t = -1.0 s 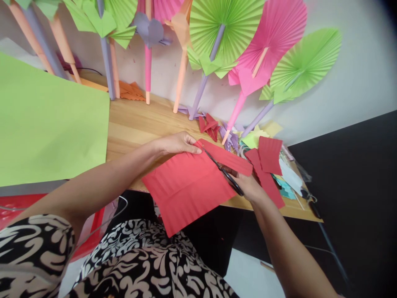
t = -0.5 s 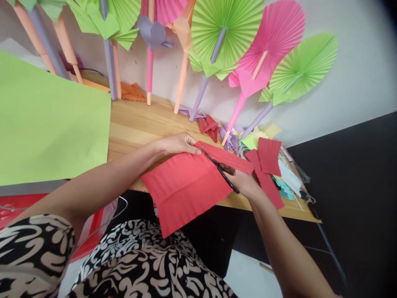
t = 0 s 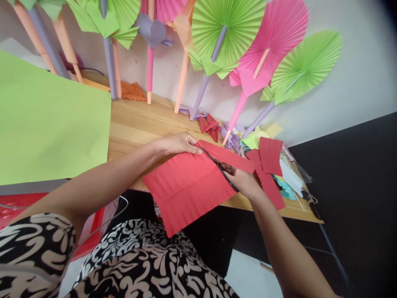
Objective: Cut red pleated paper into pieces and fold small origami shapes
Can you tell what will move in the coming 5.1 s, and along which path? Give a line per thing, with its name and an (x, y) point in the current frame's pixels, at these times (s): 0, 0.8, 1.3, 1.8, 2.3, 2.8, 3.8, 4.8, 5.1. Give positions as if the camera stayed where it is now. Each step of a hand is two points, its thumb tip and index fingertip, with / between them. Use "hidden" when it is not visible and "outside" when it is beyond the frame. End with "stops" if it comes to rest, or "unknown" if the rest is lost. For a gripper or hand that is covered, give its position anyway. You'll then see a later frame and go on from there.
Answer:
black-handled scissors: (222, 169) (218, 166) (213, 164) (224, 143) (228, 145) (230, 146) (236, 144) (257, 140) (261, 140)
large red pleated paper sheet: (187, 187) (181, 187) (174, 186) (182, 183) (187, 171) (200, 152) (203, 134) (221, 136) (226, 139)
narrow red pleated paper piece: (228, 157) (230, 155) (227, 151) (205, 128) stops
left hand: (203, 155)/(203, 155) (203, 157)/(205, 155) (200, 155)/(201, 155) (198, 152)/(195, 153) (195, 138)/(196, 135) (201, 142)/(203, 127) (180, 112)/(179, 107) (190, 114)/(188, 125) (195, 119)/(196, 145)
right hand: (216, 167)/(211, 167) (212, 167)/(211, 170) (208, 165)/(207, 162) (218, 141)/(214, 141) (223, 141)/(219, 137) (217, 147)/(222, 137) (223, 144)/(228, 133) (247, 135)/(252, 127) (250, 136)/(255, 127)

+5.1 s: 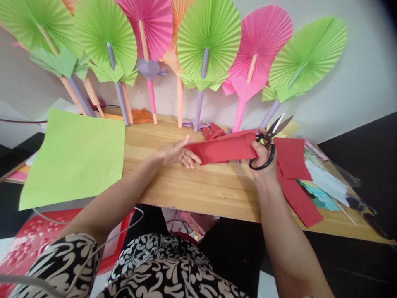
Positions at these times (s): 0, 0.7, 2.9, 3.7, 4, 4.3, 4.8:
black-handled scissors: (266, 144) (232, 153) (232, 150) (213, 154) (213, 155) (217, 153) (212, 155)
large red pleated paper sheet: (226, 147) (202, 185) (202, 181) (201, 188) stops
left hand: (193, 133)/(199, 157) (202, 164)/(210, 148) unknown
right hand: (253, 142)/(257, 131) (224, 151)/(224, 145) (226, 148)/(227, 138) (207, 155)/(205, 146) (207, 155)/(205, 146) (209, 155)/(209, 144) (207, 156)/(205, 145)

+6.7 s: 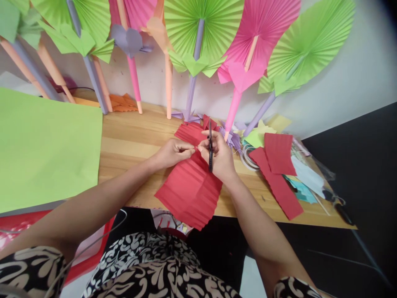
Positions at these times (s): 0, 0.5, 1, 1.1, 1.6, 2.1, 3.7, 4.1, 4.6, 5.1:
black-handled scissors: (210, 147) (230, 140) (221, 148) (239, 167) (242, 180) (252, 183) stops
large red pleated paper sheet: (190, 189) (186, 164) (184, 187) (184, 187) (178, 207) (173, 193) (173, 193) (173, 193) (173, 193) (180, 196)
narrow red pleated paper piece: (191, 133) (191, 133) (191, 133) (191, 133) (191, 133) (191, 133) (191, 133) (191, 133) (200, 136) (250, 158)
left hand: (196, 151)/(180, 156) (178, 127)/(176, 133) (172, 132)/(166, 119) (173, 138)/(171, 129) (168, 218)/(162, 215) (195, 212)/(195, 181) (195, 214)/(199, 184) (163, 206)/(170, 182) (149, 218)/(168, 203) (149, 220)/(166, 212)
right hand: (199, 146)/(203, 134) (217, 140)/(218, 132) (219, 156)/(218, 143) (237, 171)/(234, 158) (232, 189)/(228, 174) (172, 195)/(167, 173) (170, 193)/(169, 173) (200, 190)/(197, 174) (213, 156)/(205, 149) (250, 178)/(251, 180)

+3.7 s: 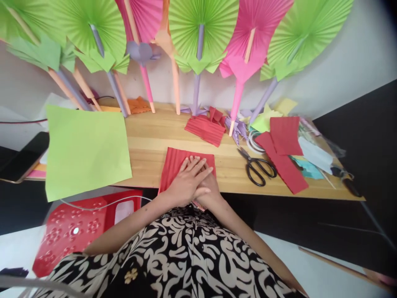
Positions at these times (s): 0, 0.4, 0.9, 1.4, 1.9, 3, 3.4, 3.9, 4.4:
black-handled scissors: (254, 166) (254, 166) (254, 166) (254, 166) (254, 166) (251, 164) (249, 164) (249, 166) (240, 187)
large red pleated paper sheet: (187, 172) (187, 172) (187, 172) (196, 177) (189, 160) (166, 139) stops
narrow red pleated paper piece: (205, 130) (205, 130) (207, 129) (239, 142) (233, 150) (228, 136) (215, 131) (208, 128) (183, 116)
left hand: (209, 191)/(210, 168) (183, 188)/(186, 168) (173, 197)/(187, 185) (173, 198)/(186, 192) (193, 181)/(193, 151) (228, 142)/(226, 139) (215, 135)/(213, 131) (210, 129)/(206, 127) (182, 116)/(181, 112)
right hand: (187, 178)/(184, 162) (212, 173)/(208, 160) (221, 144)/(214, 139) (252, 158)/(255, 160) (250, 168)/(250, 167) (255, 165)/(254, 157) (254, 167)/(254, 158) (255, 169)/(259, 158) (244, 182)/(230, 171)

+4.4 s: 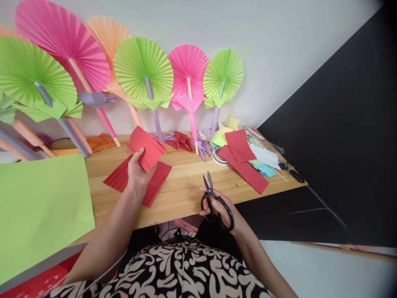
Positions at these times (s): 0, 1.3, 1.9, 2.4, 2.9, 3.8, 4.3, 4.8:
black-handled scissors: (214, 203) (203, 195) (205, 196) (205, 197) (204, 195) (205, 194) stops
narrow red pleated paper piece: (147, 148) (175, 159) (175, 160) (174, 159) (175, 160) (175, 161) (179, 164) (179, 164)
left hand: (146, 148)/(144, 145) (178, 165)/(178, 158) (178, 165)/(179, 159) (177, 164)/(178, 157) (178, 165)/(179, 159) (179, 166)/(180, 160) (183, 170)/(184, 162) (183, 170)/(184, 163)
right hand: (211, 200)/(200, 190) (196, 196)/(193, 187) (197, 196)/(193, 186) (198, 197)/(192, 184) (197, 196)/(192, 185) (198, 197)/(194, 187) (198, 192)/(196, 194) (196, 194)/(198, 191)

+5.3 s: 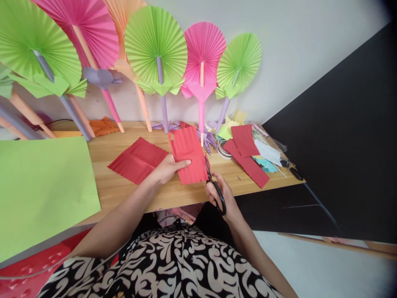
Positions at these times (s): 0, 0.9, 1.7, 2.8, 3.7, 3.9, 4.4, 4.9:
black-handled scissors: (212, 182) (212, 184) (219, 192) (227, 192) (223, 179) (222, 180) (219, 190) (212, 200)
narrow red pleated paper piece: (189, 155) (190, 157) (191, 169) stops
left hand: (193, 162)/(194, 154) (193, 162)/(194, 156) (207, 180)/(210, 171) (164, 218)/(161, 221) (166, 214)/(162, 222) (165, 213)/(166, 217) (170, 214)/(168, 226) (174, 217)/(174, 226)
right hand: (206, 181)/(205, 174) (202, 183)/(205, 171) (217, 196)/(225, 170) (219, 196)/(220, 181) (213, 181)/(216, 168) (211, 182)/(215, 169) (207, 195)/(210, 178) (204, 205)/(206, 185)

